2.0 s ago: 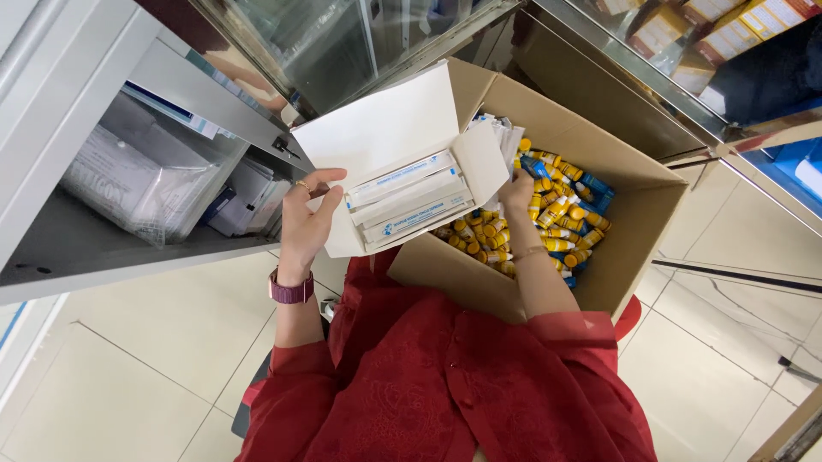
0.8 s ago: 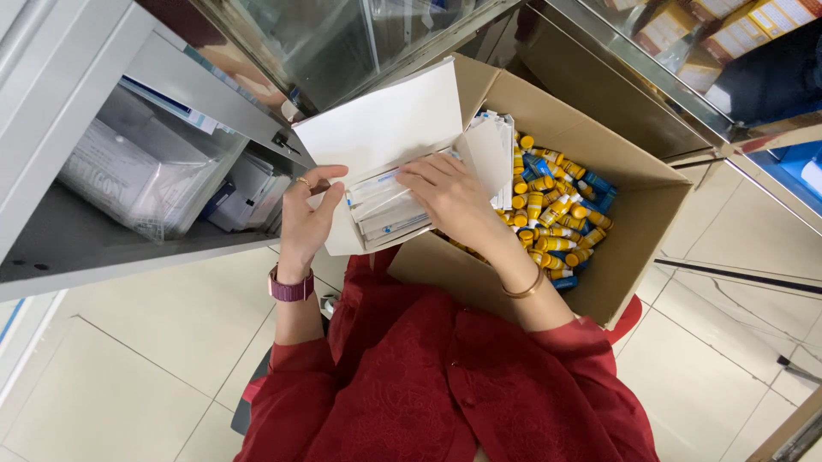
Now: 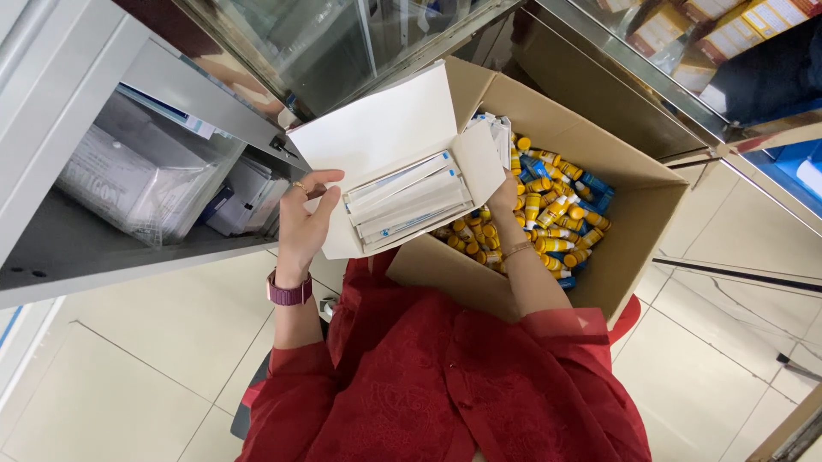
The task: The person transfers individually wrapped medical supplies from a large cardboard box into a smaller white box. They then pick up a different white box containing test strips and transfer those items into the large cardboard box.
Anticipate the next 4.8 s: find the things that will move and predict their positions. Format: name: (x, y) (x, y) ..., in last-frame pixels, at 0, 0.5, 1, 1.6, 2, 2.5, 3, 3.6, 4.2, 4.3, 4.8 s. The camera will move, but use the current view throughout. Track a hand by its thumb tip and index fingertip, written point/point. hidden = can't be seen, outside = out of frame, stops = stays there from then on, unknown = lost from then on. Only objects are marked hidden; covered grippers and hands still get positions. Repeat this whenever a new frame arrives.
slim white wrapped packet: hidden (535, 160) (404, 222) hidden hidden hidden hidden hidden hidden hidden hidden
slim white wrapped packet: hidden hidden hidden (504, 154) (505, 156) (461, 202) (394, 201) hidden hidden hidden hidden
slim white wrapped packet: hidden hidden hidden hidden hidden hidden hidden (505, 153) (446, 206) (410, 217) (414, 215)
right hand: (484, 171)/(491, 167) (551, 176)/(554, 172) (446, 229)/(424, 210) (504, 174)/(513, 163) (498, 174)/(508, 174) (524, 192)/(521, 195) (423, 195)/(414, 177) (504, 176)/(520, 178) (504, 188)/(501, 185) (466, 198)/(456, 195) (505, 164)/(510, 159)

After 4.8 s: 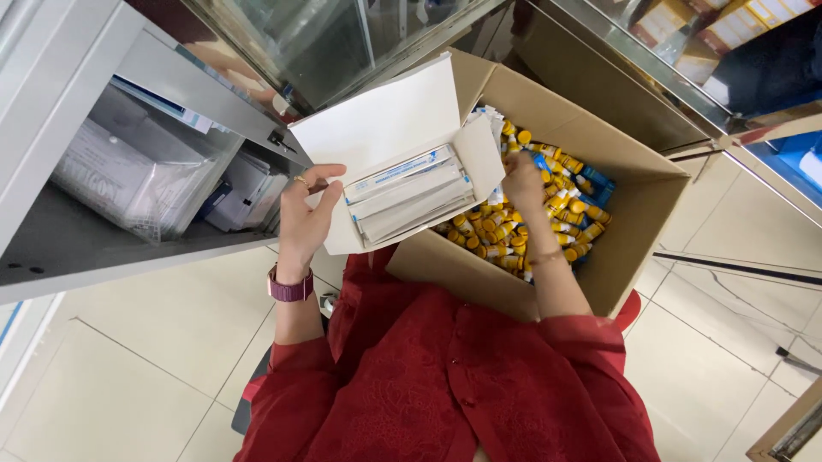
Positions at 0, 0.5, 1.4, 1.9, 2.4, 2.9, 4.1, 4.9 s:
pair of white wrapped packets: hidden (517, 162) (399, 205) (408, 199) (409, 203) (406, 199) hidden hidden
white packet with blue print: hidden hidden hidden hidden (499, 152) (443, 223) (421, 212) (421, 211)
right hand: (503, 164)/(508, 158) (515, 177)/(521, 176) (432, 195)/(425, 191) (579, 134)/(566, 137) (492, 171)/(503, 171) (495, 202)/(482, 198) (482, 171)/(491, 169) (489, 170)/(501, 163)

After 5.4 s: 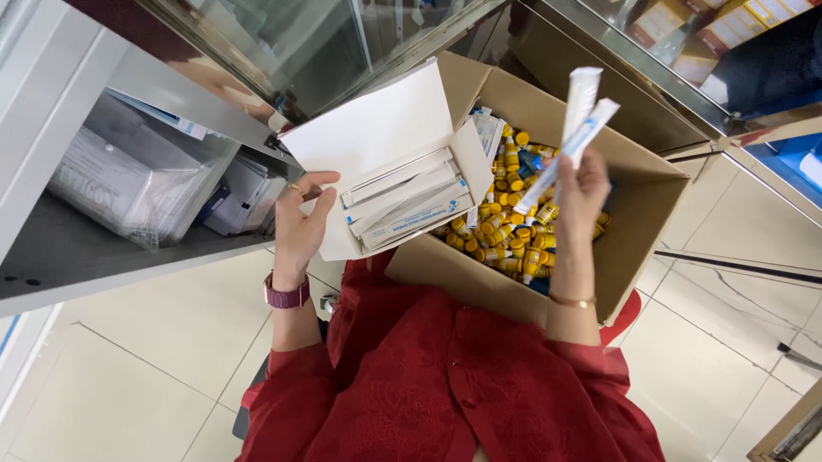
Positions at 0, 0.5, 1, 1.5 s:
pair of white and blue packets: (574, 139) (393, 217) (390, 208) (401, 206)
right hand: (562, 154)/(561, 144) (417, 218)/(404, 208) (413, 199)/(393, 187) (457, 187)/(461, 189)

